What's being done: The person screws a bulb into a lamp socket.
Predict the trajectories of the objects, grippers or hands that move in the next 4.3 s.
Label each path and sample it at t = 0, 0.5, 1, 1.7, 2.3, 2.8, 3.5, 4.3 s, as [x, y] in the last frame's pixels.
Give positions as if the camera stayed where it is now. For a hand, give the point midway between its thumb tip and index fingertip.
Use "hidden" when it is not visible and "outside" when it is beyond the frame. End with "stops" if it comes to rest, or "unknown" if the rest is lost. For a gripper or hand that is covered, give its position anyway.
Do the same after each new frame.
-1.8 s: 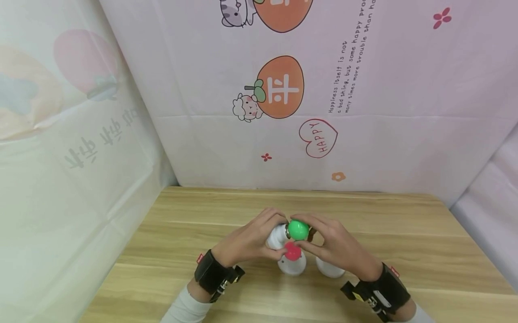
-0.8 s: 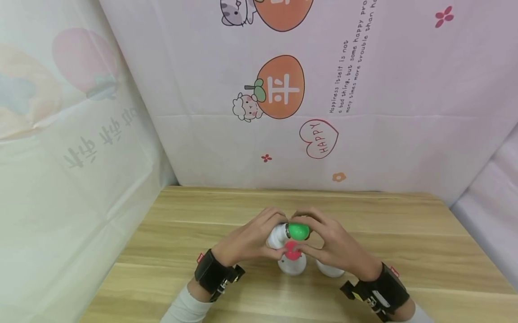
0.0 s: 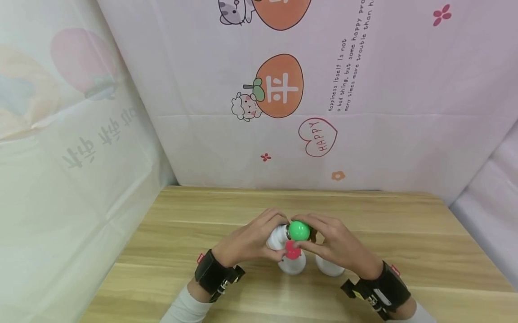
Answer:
green light bulb: [299, 231] [299, 232] [299, 234] [299, 234] [299, 234] [294, 233] [290, 235] [267, 231]
white lamp socket: [277, 238] [278, 239] [276, 239] [277, 240] [277, 240] [277, 239] [278, 241] [267, 244]
left hand: [292, 239] [292, 241] [292, 242] [293, 243] [294, 241] [297, 238] [297, 239] [275, 234]

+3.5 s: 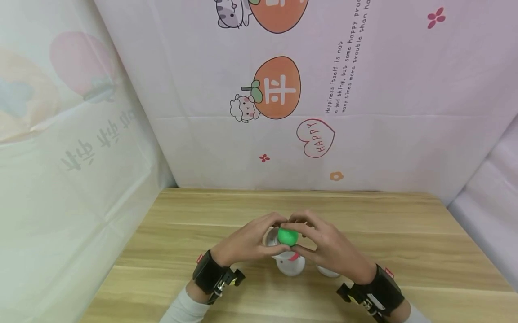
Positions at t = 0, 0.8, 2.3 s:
green light bulb: [287, 235] [265, 231] [255, 243]
white lamp socket: [276, 241] [265, 244] [257, 253]
left hand: [294, 239] [273, 234] [262, 246]
right hand: [293, 239] [306, 240] [315, 243]

